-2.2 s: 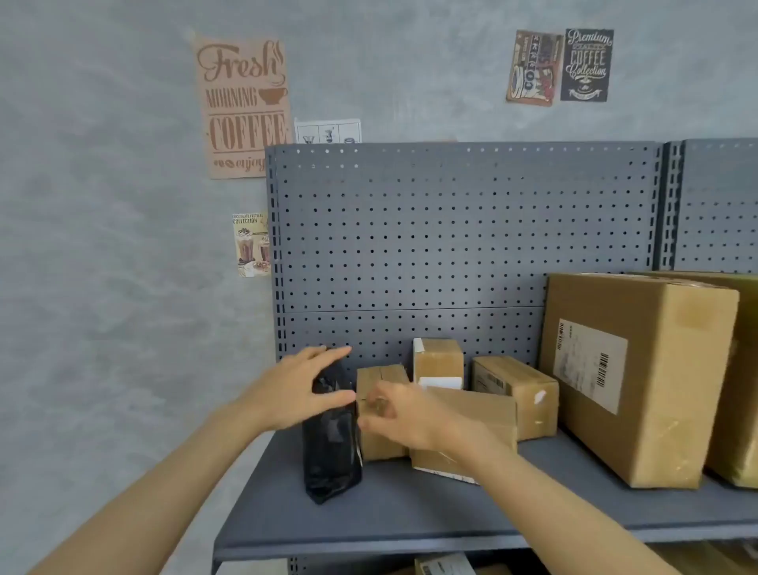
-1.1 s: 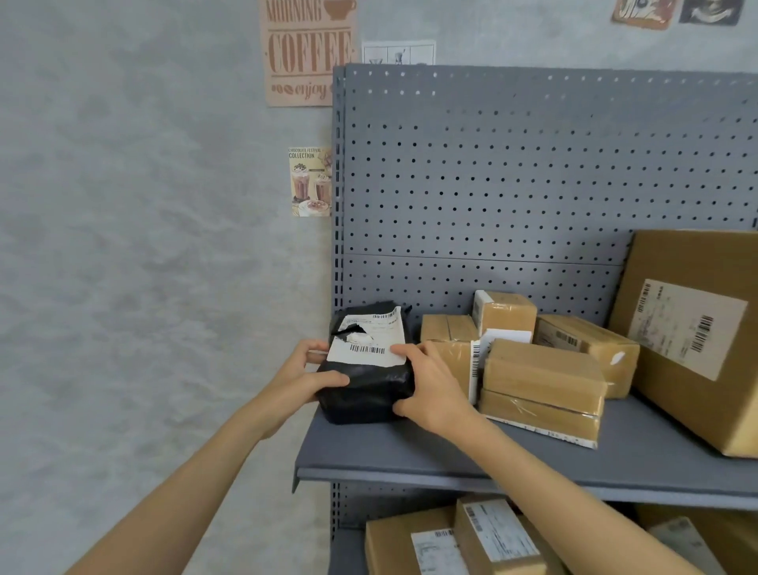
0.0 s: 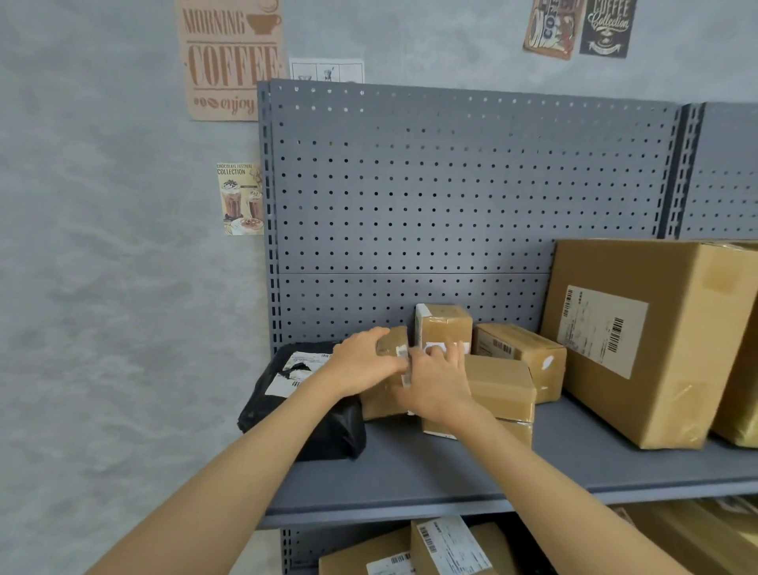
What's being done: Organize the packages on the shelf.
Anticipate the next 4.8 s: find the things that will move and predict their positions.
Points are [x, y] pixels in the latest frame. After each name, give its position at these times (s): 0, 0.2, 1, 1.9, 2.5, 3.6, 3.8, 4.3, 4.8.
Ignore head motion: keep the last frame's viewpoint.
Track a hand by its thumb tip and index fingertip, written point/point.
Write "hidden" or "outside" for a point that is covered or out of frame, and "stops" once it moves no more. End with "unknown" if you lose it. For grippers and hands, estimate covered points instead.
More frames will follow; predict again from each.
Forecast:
small cardboard box with handwritten side label: [385, 375] [384, 359] [348, 294] [317, 342] [307, 339] stops
small cardboard box with white label: [443, 328] [443, 328] [443, 328] [443, 328] [443, 341] [411, 320] [400, 352] [398, 369] [392, 372]
taped cardboard box: [488, 398] [488, 398] [488, 398] [488, 398] [488, 398] [488, 398] [488, 398] [488, 398] [504, 348]
left hand: [407, 359]/[390, 323] [401, 322]/[389, 306] [319, 292]/[309, 269] [345, 313]/[295, 252] [425, 355]/[417, 291] [411, 349]/[387, 305] [395, 367]/[369, 338] [397, 379]/[375, 335] [427, 348]/[436, 299]
right hand: [395, 382]/[409, 355] [378, 347]/[379, 304] [351, 352]/[380, 290] [375, 334]/[399, 308] [427, 325]/[469, 298] [415, 309]/[420, 298] [405, 336]/[411, 317] [420, 371]/[418, 324] [497, 304]/[489, 282]

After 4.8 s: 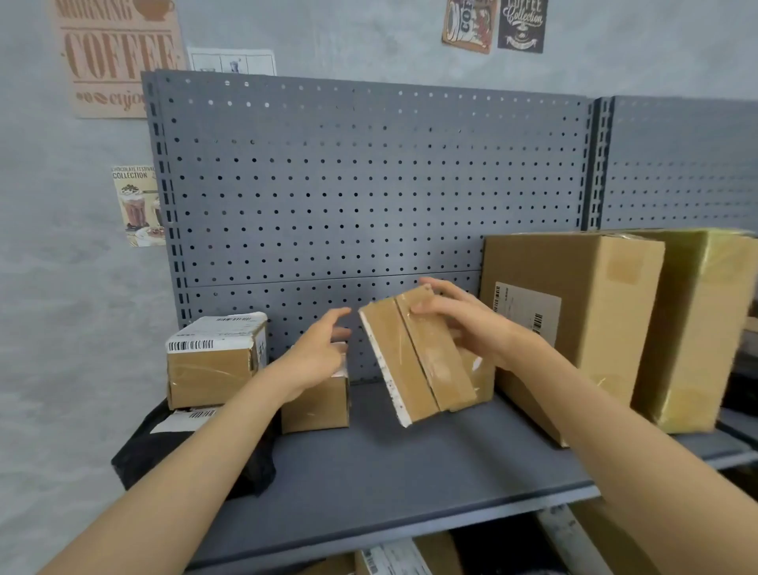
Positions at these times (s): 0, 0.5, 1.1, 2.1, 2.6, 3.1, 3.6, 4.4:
taped cardboard box: [417, 356] [400, 320] [381, 360] [376, 379] stops
small cardboard box with white spot: [478, 377] [478, 377] [478, 377] [450, 334] [455, 315] [442, 369] [453, 371] [441, 366]
large flat cardboard box: [571, 330] [571, 330] [571, 330] [571, 330] [571, 330] [571, 330] [571, 330] [557, 318]
left hand: [345, 359]/[356, 305] [404, 379]/[381, 315] [386, 378]/[351, 347] [445, 360]/[414, 298] [459, 339]/[422, 299] [430, 371]/[417, 340] [474, 354]/[454, 320] [527, 393]/[498, 354]
right hand: [407, 310]/[408, 285] [444, 287]/[448, 287] [407, 381]/[392, 340] [458, 303]/[468, 301] [484, 301]/[472, 307] [458, 345]/[455, 343] [518, 241]/[515, 214] [605, 262]/[635, 221]

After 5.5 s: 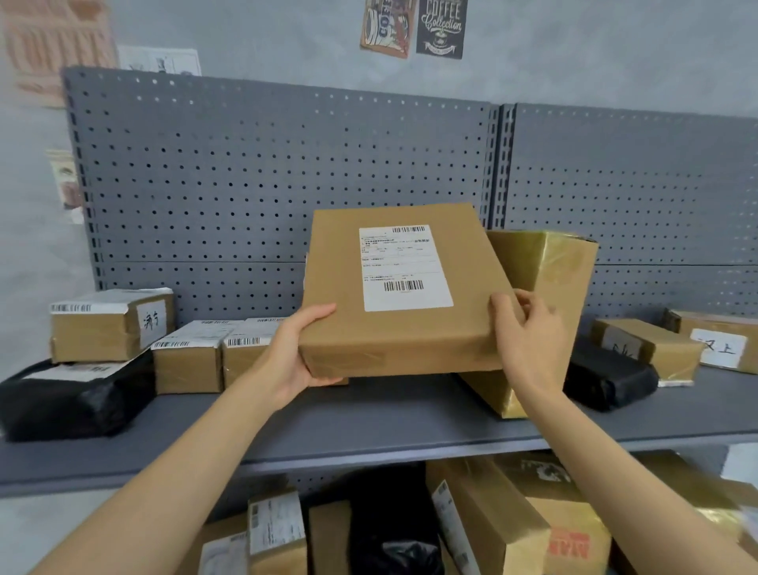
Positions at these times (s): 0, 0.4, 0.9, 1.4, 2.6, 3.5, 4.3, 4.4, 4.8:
large flat cardboard box: [403, 290] [422, 321] [452, 344] [450, 363] [444, 392] stops
large cardboard box with yellow tape: [547, 302] [545, 314] [577, 316] [583, 319] [507, 236] [454, 260] [434, 317] stops
black plastic mailer bag: [609, 377] [609, 377] [609, 377] [609, 377] [609, 377] [609, 377] [609, 377] [609, 377] [590, 372]
left hand: [338, 311]/[343, 310] [360, 336]/[355, 336] [398, 348]/[387, 355] [396, 343]/[388, 360] [498, 321]/[416, 255] [417, 280]/[375, 243] [451, 266]/[440, 225] [518, 279]/[522, 244] [613, 343]/[576, 326]
right hand: [500, 293]/[508, 290] [519, 321]/[597, 292] [556, 328]/[642, 303] [567, 329]/[656, 303] [593, 269]/[650, 276] [524, 282]/[570, 245] [579, 285]/[584, 281] [593, 293]/[598, 288] [587, 383]/[598, 343]

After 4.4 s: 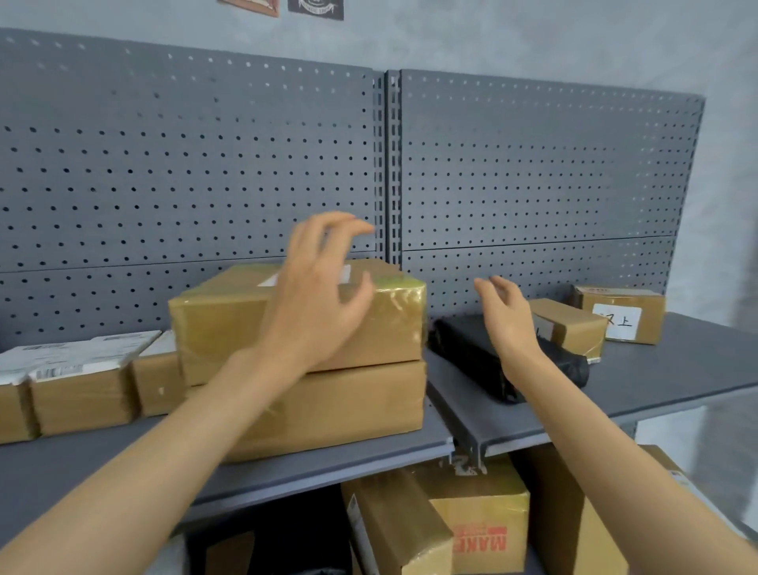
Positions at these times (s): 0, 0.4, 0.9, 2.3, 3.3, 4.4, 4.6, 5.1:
black plastic mailer bag: [497, 358] [515, 357] [542, 305] [470, 356] stops
small cardboard box with handwritten side label: [566, 330] [566, 330] [566, 330] [566, 330] [567, 327] [569, 286] [569, 295] [552, 282]
left hand: [367, 268]/[370, 225] [505, 329]/[473, 313] [500, 311]/[449, 318] [464, 354]/[419, 322] [507, 323]/[468, 290] [563, 338]/[562, 221] [533, 316]/[571, 237] [567, 287]/[536, 266]
right hand: [476, 277]/[487, 271] [482, 375]/[500, 328] [558, 282]/[521, 298] [500, 355]/[496, 320] [575, 318]/[579, 297] [603, 262]/[580, 296] [612, 251]/[583, 294] [570, 309]/[566, 263]

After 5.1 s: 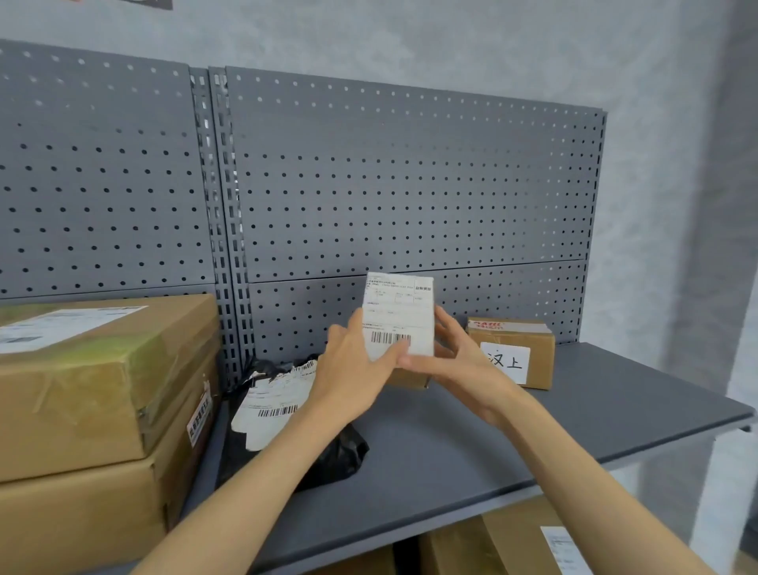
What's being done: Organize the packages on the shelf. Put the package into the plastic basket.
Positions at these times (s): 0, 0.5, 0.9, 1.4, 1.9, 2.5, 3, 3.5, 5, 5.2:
small cardboard box with handwritten side label: [398, 326] [381, 366] [384, 381] [376, 378] [376, 378] [376, 378] [376, 378] [376, 378] hidden hidden
small cardboard box marked 汉上: [513, 352] [513, 352] [513, 352] [608, 342] [735, 315] outside outside outside hidden hidden
left hand: [404, 336]/[380, 307] [372, 386]/[361, 343] [399, 354]/[375, 319] [487, 343]/[458, 320] [494, 340]/[493, 317] [482, 326]/[470, 285] [478, 366]/[479, 299] [478, 368]/[465, 274] unknown
right hand: [399, 367]/[416, 303] [392, 396]/[398, 341] [446, 356]/[448, 321] [515, 364]/[560, 319] [543, 363]/[555, 322] [538, 334]/[540, 300] [538, 370]/[557, 285] [558, 359]/[552, 291] unknown

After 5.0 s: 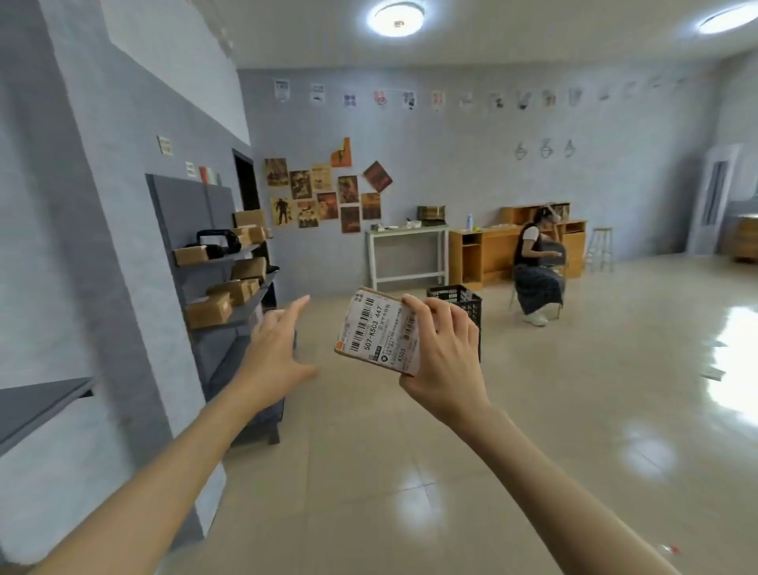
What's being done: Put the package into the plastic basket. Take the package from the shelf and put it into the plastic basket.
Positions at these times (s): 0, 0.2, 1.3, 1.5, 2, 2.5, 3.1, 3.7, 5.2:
small cardboard box marked 汉上: [385, 332] [533, 335] hidden hidden hidden hidden outside outside hidden
left hand: [323, 368]/[310, 292] [459, 370]/[444, 290] outside outside unknown
right hand: [407, 370]/[408, 300] [554, 381]/[567, 301] unknown

